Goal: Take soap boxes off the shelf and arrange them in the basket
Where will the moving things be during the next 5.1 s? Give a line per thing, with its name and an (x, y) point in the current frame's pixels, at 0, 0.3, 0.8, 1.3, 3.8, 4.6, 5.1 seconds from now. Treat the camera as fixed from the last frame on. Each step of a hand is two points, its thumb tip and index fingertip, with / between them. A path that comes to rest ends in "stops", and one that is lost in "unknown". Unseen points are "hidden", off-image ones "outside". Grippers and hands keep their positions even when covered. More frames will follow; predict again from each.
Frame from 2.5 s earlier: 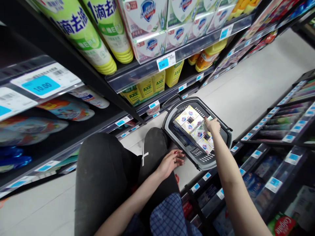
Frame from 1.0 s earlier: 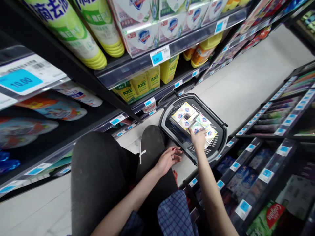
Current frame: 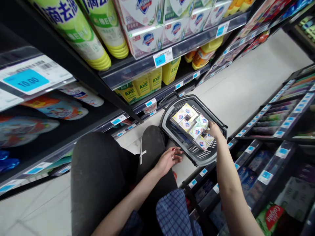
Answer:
right hand: (206, 131)/(206, 120) (204, 131)/(206, 119) (194, 135)/(203, 125) (190, 134)/(202, 128) (194, 200)/(193, 161) unknown

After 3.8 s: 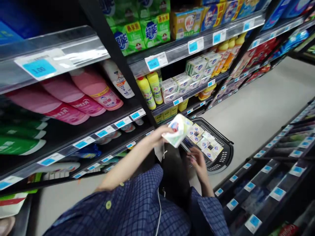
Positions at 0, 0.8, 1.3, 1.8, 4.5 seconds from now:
white and green soap box: (176, 130) hidden hidden (160, 159) (145, 159)
white and green soap box: hidden (186, 156) (219, 151) (194, 166) (216, 149)
right hand: (187, 160)/(190, 149) (182, 172)/(190, 141) (224, 164)/(209, 141) (189, 184)/(201, 148) (212, 154)/(214, 156)

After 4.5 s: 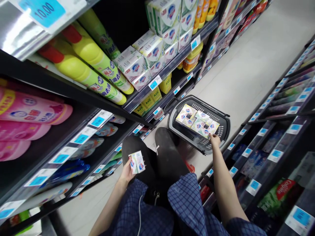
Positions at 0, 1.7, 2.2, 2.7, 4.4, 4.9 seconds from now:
white and green soap box: (137, 162) (151, 173) (172, 169) (220, 127) hidden (219, 124)
white and green soap box: (212, 127) (201, 139) (201, 139) hidden hidden hidden
left hand: (133, 157)/(140, 153) (167, 176)/(163, 147) (174, 177)/(175, 155) (151, 158)/(151, 151) (135, 161)/(125, 157) (135, 161)/(125, 157)

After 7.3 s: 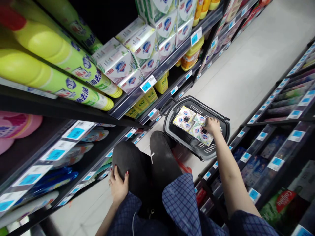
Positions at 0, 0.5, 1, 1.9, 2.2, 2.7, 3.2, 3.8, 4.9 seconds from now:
white and green soap box: (200, 119) (201, 119) (194, 128) (169, 159) (197, 124) (200, 119) stops
left hand: (126, 171)/(115, 167) (126, 171)/(115, 166) (126, 171)/(115, 166) (157, 166)/(156, 148) (143, 161)/(141, 151) (128, 170)/(118, 164) stops

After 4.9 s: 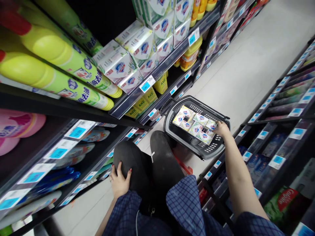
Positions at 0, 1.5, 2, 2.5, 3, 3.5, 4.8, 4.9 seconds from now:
white and green soap box: (201, 119) (201, 119) (197, 118) (193, 107) (184, 108) (186, 110) (188, 111) (188, 111)
right hand: (213, 131)/(216, 122) (206, 128)/(211, 119) (202, 121)/(204, 115) (193, 112)/(197, 106) (186, 113)/(190, 107) (188, 114)/(191, 108) (190, 116)/(194, 110) (190, 117)/(194, 110)

